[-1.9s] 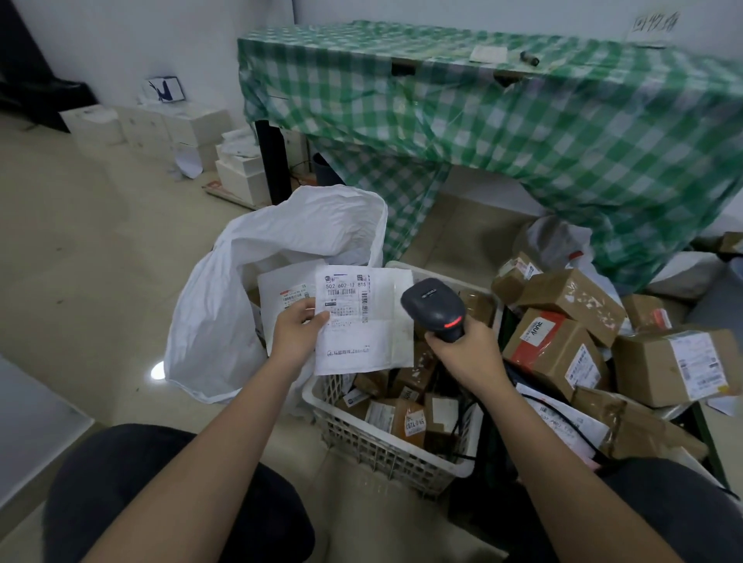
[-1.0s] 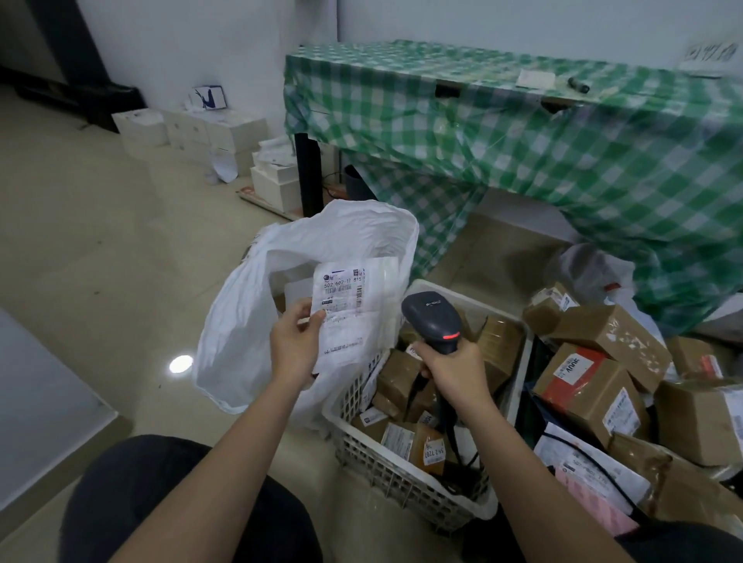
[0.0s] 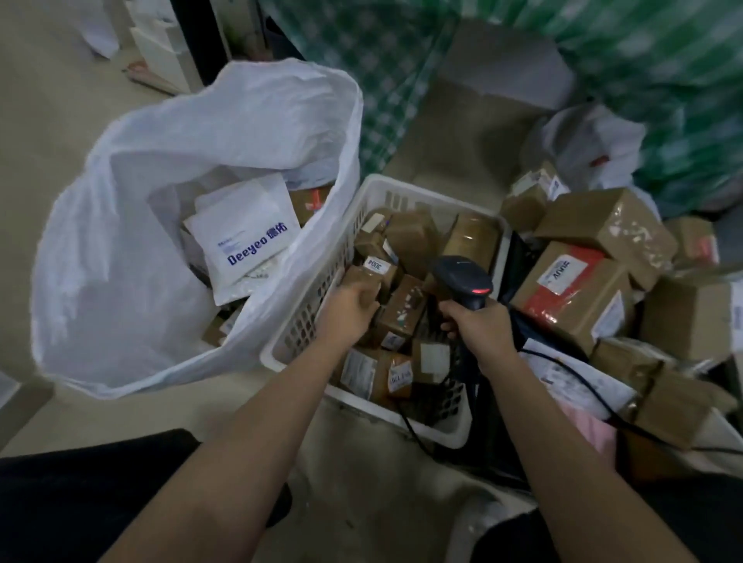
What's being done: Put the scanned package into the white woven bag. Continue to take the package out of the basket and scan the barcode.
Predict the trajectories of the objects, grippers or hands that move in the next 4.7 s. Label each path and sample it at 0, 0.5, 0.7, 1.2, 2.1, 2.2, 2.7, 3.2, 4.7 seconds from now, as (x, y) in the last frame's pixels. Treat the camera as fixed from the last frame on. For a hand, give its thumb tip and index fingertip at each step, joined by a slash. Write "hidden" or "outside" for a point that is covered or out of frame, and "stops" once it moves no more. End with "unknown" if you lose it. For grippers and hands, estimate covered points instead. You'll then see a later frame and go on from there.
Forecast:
black barcode scanner: (463, 282) (439, 277) (439, 283) (472, 253) (433, 272) (415, 287) (392, 333) (369, 316) (450, 279)
brown box with wrinkled tape: (360, 284) (364, 292) (368, 293) (394, 261) (361, 263) (354, 274) (337, 291) (317, 274) (220, 244)
left hand: (379, 301)/(375, 295) (385, 315)/(358, 297) (381, 316)/(359, 296) (377, 269)/(354, 267) (321, 250)/(305, 239) (317, 247)/(306, 235) (299, 254)/(299, 246) (266, 240)/(266, 229) (380, 343)/(379, 341)
right hand: (442, 306)/(446, 310) (424, 297)/(428, 301) (425, 300)/(429, 303) (441, 272)/(450, 279) (410, 305)/(424, 291) (407, 324)/(416, 319) (418, 353)/(424, 350) (392, 340)/(402, 339) (442, 301)/(450, 302)

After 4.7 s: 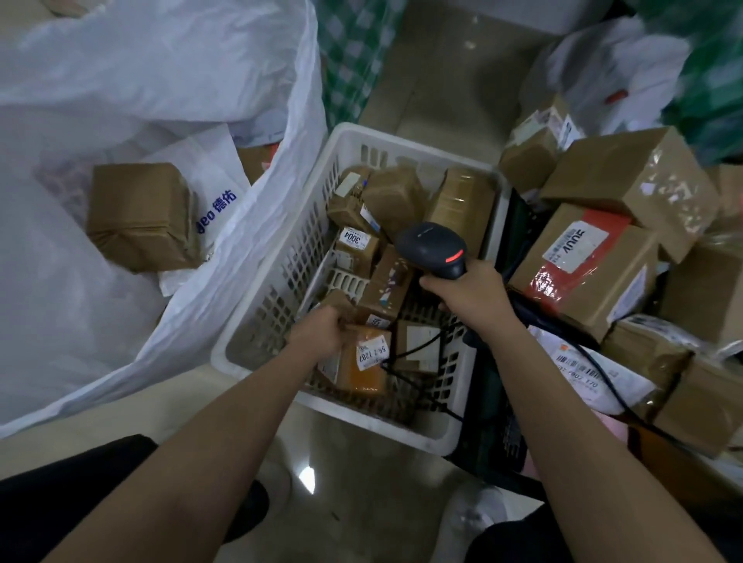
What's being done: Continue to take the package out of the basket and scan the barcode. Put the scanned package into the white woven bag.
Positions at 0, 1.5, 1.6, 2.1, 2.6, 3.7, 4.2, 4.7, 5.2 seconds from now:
black barcode scanner: (433, 251) (384, 287) (360, 336) (361, 383) (370, 368) (299, 392) (305, 178) (418, 239) (415, 231)
orange-taped cardboard box: (356, 359) (296, 361) (292, 387) (295, 397) (298, 378) (253, 328) (108, 102) (145, 168) (145, 168)
left hand: (354, 327)/(354, 323) (287, 442)/(282, 360) (280, 479)/(278, 403) (257, 424)/(225, 393) (267, 435)/(237, 392) (219, 405)/(162, 348) (80, 126)/outside (268, 223)/(265, 207) (338, 258)/(334, 252)
right hand: (423, 280)/(434, 279) (360, 328)/(372, 318) (324, 382)/(344, 362) (315, 442)/(335, 416) (341, 415)/(352, 398) (283, 447)/(310, 458) (286, 232)/(300, 260) (396, 274)/(407, 288) (397, 257)/(403, 268)

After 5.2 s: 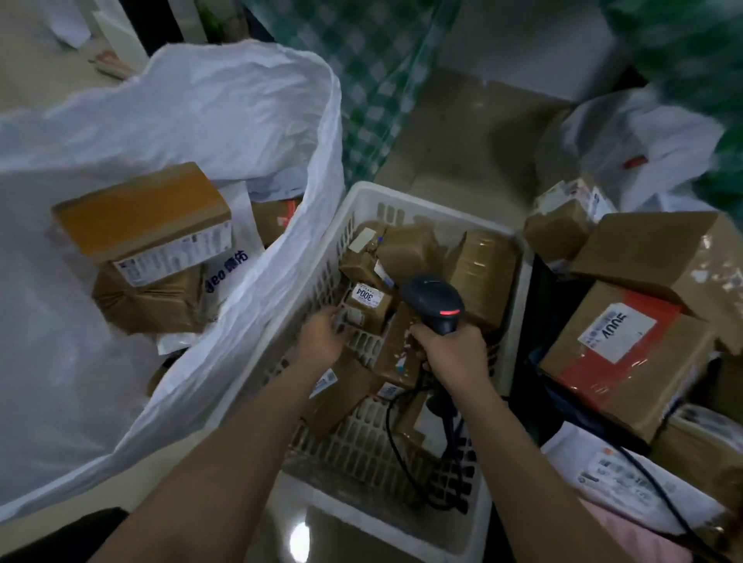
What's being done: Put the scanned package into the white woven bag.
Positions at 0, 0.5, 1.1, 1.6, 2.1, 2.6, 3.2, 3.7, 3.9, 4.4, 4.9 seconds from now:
black barcode scanner: (433, 303) (415, 314) (492, 310) (476, 377) (478, 367) (502, 346) (424, 377) (343, 389) (331, 387) (337, 319) (335, 226)
white bubble mailer: (339, 316) (344, 329) (365, 299) (354, 309) (345, 310) (324, 294) (289, 271) (264, 265) (258, 267) (180, 251) (167, 218)
left hand: (350, 323)/(345, 315) (329, 335)/(342, 325) (304, 311)/(275, 296) (265, 345)/(262, 306) (260, 363)/(284, 338) (193, 350)/(220, 313) (175, 355)/(176, 298) (142, 332)/(125, 308) (144, 328)/(116, 312) (66, 288)/(59, 268) (145, 190)/(148, 149)
right hand: (413, 330)/(420, 342) (399, 337)/(405, 351) (432, 335)/(447, 331) (362, 433)/(423, 381) (375, 424)/(395, 402) (402, 396)/(427, 393) (381, 421)/(401, 436) (327, 460)/(358, 506) (304, 459)/(335, 490) (305, 373)/(316, 384) (309, 266)/(313, 276)

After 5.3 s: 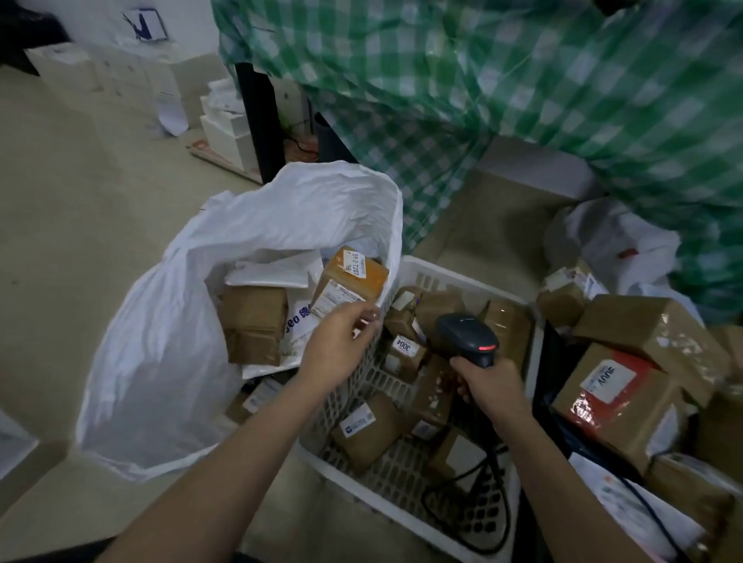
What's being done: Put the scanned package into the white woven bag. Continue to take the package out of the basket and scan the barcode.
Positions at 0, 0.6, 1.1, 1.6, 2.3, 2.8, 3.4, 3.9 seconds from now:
black barcode scanner: (468, 339) (461, 334) (474, 336) (513, 358) (521, 387) (536, 378) (550, 355) (457, 403)
small box with blue-marked label: (404, 356) (409, 353) (408, 354) (421, 364) (399, 348) (395, 357) (414, 371) (364, 320)
left hand: (378, 321)/(379, 311) (421, 357)/(398, 336) (428, 363)/(396, 338) (424, 427)/(390, 354) (399, 379)/(388, 368) (354, 352)/(341, 336) (388, 436)/(377, 361) (347, 365)/(320, 322)
right hand: (452, 362)/(459, 374) (450, 354)/(456, 364) (455, 350)/(459, 357) (474, 364)/(488, 357) (465, 411)/(491, 379) (471, 407)/(498, 380) (492, 372)/(492, 353) (427, 431)/(452, 447)

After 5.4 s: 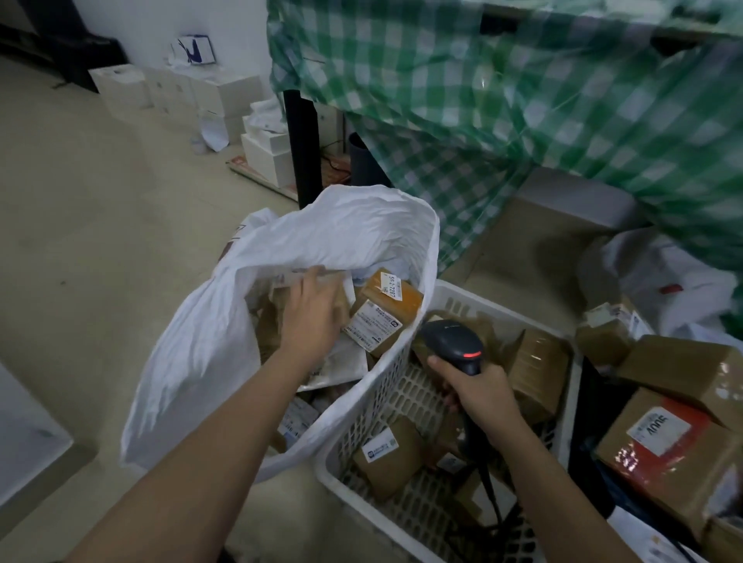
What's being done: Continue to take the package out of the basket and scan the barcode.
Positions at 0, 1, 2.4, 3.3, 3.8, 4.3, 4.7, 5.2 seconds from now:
black barcode scanner: (453, 346) (527, 396) (493, 439) (432, 449) (473, 471) (483, 488) (465, 463) (439, 309)
small box with blue-marked label: (308, 296) (316, 316) stops
long brown box labeled 3004: (448, 441) (470, 419) (407, 498) (375, 474) (392, 445) (381, 422) (372, 412) (328, 257)
left hand: (333, 309)/(340, 269) (481, 452)/(449, 422) (397, 433)/(375, 379) (379, 466)/(356, 396) (376, 434)/(373, 376) (366, 410)/(367, 352) (351, 400)/(351, 348) (326, 254)/(317, 214)
right hand: (430, 361)/(441, 373) (505, 401)/(511, 415) (471, 504)/(482, 457) (400, 478)/(429, 460) (454, 512)/(458, 476) (482, 536)/outside (464, 516)/(484, 528) (419, 339)/(432, 345)

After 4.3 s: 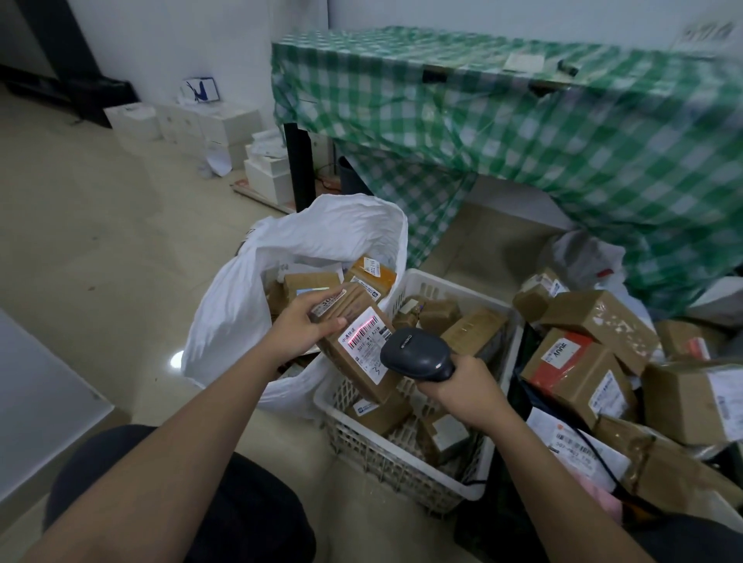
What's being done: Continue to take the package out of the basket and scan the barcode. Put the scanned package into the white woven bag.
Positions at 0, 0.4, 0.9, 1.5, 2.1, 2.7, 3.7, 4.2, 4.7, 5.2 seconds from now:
black barcode scanner: (417, 355) (407, 344) (395, 262) (397, 252) (471, 307) (486, 304) (494, 307) (499, 314) (508, 307) (491, 329)
long brown box labeled 3004: (359, 341) (353, 336) (320, 239) (336, 258) stops
plain brown box with glossy tape: (439, 316) (439, 316) (439, 316) (439, 316) (439, 316) (445, 321) (447, 327) (449, 314) (440, 308) (405, 352)
left hand: (345, 319)/(345, 283) (335, 313)/(334, 280) (317, 228)/(310, 202) (333, 270)/(340, 262) (429, 313)/(426, 299) (455, 317)/(443, 312) (445, 339)/(446, 308) (448, 324)/(442, 290) (429, 338)/(421, 286) (386, 372)/(376, 324)
right hand: (418, 386)/(439, 393) (407, 376)/(419, 380) (383, 284)/(391, 286) (386, 267)/(391, 272) (459, 323)/(461, 327) (471, 313)/(474, 317) (478, 317)/(481, 321) (481, 324)/(484, 326) (484, 314)/(492, 315) (465, 341)/(474, 340)

